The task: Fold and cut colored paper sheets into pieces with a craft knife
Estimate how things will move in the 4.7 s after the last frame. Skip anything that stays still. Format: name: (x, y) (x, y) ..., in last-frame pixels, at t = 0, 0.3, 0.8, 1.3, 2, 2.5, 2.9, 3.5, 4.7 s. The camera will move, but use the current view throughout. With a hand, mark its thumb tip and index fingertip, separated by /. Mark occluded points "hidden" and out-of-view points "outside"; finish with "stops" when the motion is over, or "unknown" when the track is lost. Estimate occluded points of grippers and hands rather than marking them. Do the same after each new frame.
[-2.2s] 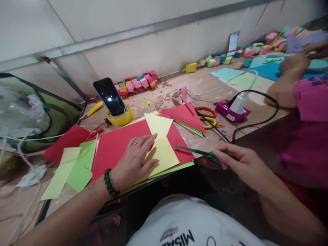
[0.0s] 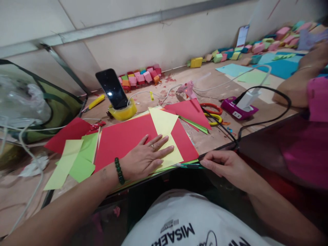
green craft knife: (191, 166) (188, 167) (189, 166) (185, 167) (178, 173) (179, 169) (178, 171) (174, 172) (190, 125)
folded pale yellow paper: hidden (168, 153) (168, 152) (168, 153) (169, 154) (172, 152) (172, 152) (172, 152) (159, 146)
right hand: (200, 160)/(207, 169) (197, 161)/(204, 170) (196, 161)/(203, 170) (194, 164)/(201, 172) (189, 167)/(197, 177) (188, 167)/(194, 175) (186, 168)/(192, 176) (182, 168)/(190, 177) (203, 133)/(200, 130)

